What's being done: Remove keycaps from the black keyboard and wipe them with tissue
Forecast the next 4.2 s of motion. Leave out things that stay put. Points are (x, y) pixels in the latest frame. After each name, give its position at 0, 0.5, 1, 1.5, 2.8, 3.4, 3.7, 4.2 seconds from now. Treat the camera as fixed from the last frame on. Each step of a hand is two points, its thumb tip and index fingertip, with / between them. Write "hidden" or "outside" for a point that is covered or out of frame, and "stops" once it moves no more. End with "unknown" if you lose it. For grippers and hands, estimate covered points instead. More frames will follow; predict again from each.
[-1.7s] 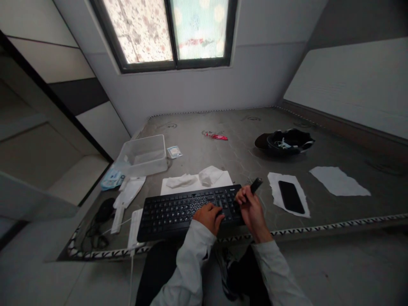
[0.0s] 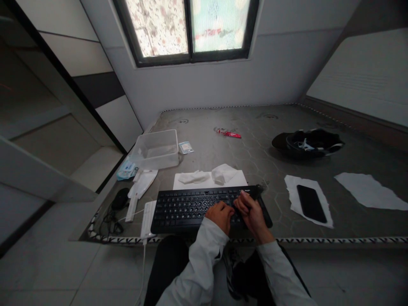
black keycap prying tool: (253, 195) (254, 194) (250, 194) (257, 203) (243, 199) (239, 194) (249, 178) (240, 173)
small black keycap: hidden hidden hidden hidden (226, 202) (221, 198) (236, 184) (235, 181)
left hand: (231, 213)/(234, 213) (231, 212)/(234, 212) (230, 213)/(233, 213) (231, 213)/(235, 212) (224, 201)/(228, 203) (218, 201)/(219, 197) (222, 210)/(225, 211) (223, 213)/(225, 214)
right hand: (242, 191)/(247, 209) (243, 190)/(243, 205) (238, 190)/(240, 203) (243, 199)/(244, 212) (230, 202)/(229, 201) (228, 201)/(228, 199) (238, 183)/(238, 183) (235, 179)/(240, 181)

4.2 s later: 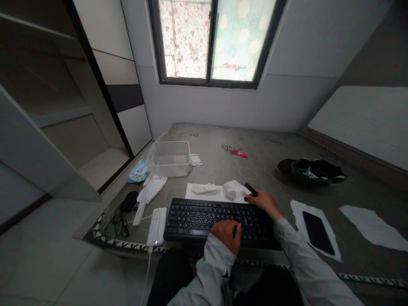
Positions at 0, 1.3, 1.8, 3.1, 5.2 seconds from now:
black keycap prying tool: (252, 190) (282, 223) (275, 219) (289, 226) hidden
left hand: (238, 227)/(239, 229) (255, 244)/(253, 235) (251, 240)/(252, 235) (256, 241)/(255, 236) (257, 238)/(255, 236)
right hand: (246, 196)/(250, 199) (274, 216)/(270, 229) (265, 214)/(265, 228) (276, 218)/(277, 234) unknown

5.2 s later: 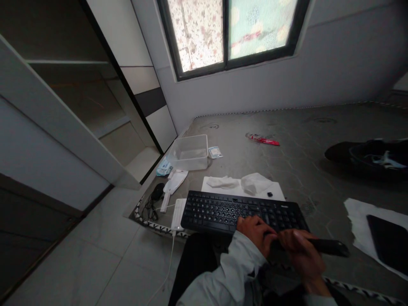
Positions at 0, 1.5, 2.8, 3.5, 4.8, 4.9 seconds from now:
black keycap prying tool: hidden (279, 180) (273, 208) (286, 187) (273, 184) (274, 185)
small black keycap: hidden hidden (256, 211) (277, 195) hidden hidden
left hand: (278, 238)/(276, 236) (253, 220)/(255, 221) (251, 218)/(254, 212) (250, 222)/(258, 219) (254, 227)/(261, 223) (254, 227)/(261, 223)

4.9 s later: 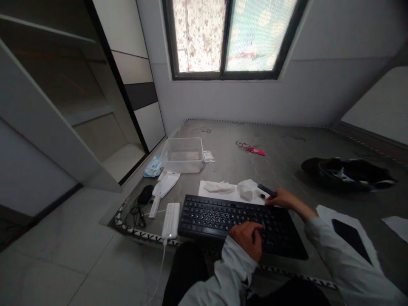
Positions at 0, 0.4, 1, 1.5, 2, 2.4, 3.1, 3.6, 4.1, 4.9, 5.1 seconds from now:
black keycap prying tool: (268, 191) (277, 193) (278, 192) (274, 192) (274, 193) (275, 194) (276, 194) (274, 193) (271, 190) (306, 200) (321, 223)
left hand: (255, 233)/(263, 229) (256, 234)/(263, 231) (255, 233)/(265, 231) (255, 233)/(264, 232) (255, 233)/(264, 231) (255, 232)/(264, 232) (254, 232)/(264, 232) (255, 232)/(264, 232) (255, 232)/(264, 232) (263, 237)/(264, 231) (271, 247)/(266, 237)
right hand: (267, 203)/(268, 203) (274, 200)/(274, 201) (272, 200)/(274, 200) (271, 203)/(273, 201) (268, 198)/(273, 203) (270, 199)/(275, 203) (271, 199)/(278, 203) (269, 199)/(276, 204) (268, 194)/(270, 195) (292, 193)/(286, 202) (307, 211)/(299, 223)

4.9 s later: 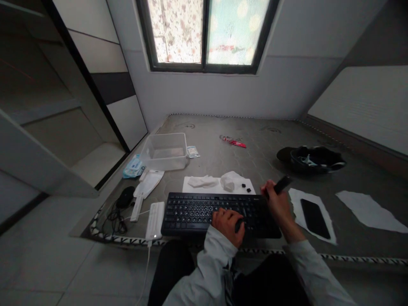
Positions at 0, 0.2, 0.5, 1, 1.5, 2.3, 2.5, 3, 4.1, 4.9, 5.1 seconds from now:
black keycap prying tool: (279, 187) (291, 206) (281, 213) (272, 209) (270, 212) (284, 221) (266, 216) (259, 215) (251, 183) (252, 181) (256, 181)
small black keycap: hidden hidden hidden hidden hidden hidden (244, 212) (241, 212) (245, 191) stops
left hand: (244, 225)/(244, 219) (251, 233)/(247, 225) (247, 230)/(247, 226) (244, 227)/(247, 226) (243, 226)/(246, 225) (245, 221)/(244, 218) (240, 216)/(242, 213) (240, 215)/(240, 212) (243, 219)/(245, 219) stops
right hand: (267, 181)/(263, 190) (280, 197)/(273, 209) (270, 206)/(268, 221) (259, 204)/(259, 217) (258, 206)/(257, 221) (266, 212)/(265, 227) (254, 210)/(253, 219) (244, 214)/(242, 211) (246, 190)/(248, 190) (246, 188)/(250, 189) (250, 186)/(253, 187)

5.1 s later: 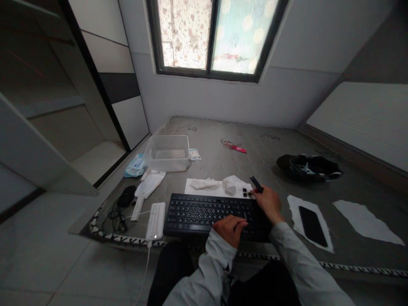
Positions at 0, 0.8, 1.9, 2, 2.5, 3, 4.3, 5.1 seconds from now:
black keycap prying tool: (257, 185) (258, 188) (271, 215) (271, 215) (273, 217) (265, 212) (257, 219) (257, 195)
small black keycap: hidden hidden hidden hidden hidden hidden (240, 213) (249, 202)
left hand: (245, 222)/(247, 222) (245, 222)/(247, 223) (247, 239)/(243, 228) (247, 239)/(243, 228) (241, 232)/(243, 229) (239, 229)/(241, 228) (237, 215)/(240, 210) (238, 219)/(240, 217)
right hand: (251, 191)/(254, 191) (254, 189)/(258, 194) (266, 210)/(258, 222) (265, 211)/(257, 222) (265, 212)/(258, 225) (255, 210)/(253, 224) (244, 217)/(242, 212) (250, 201)/(248, 199)

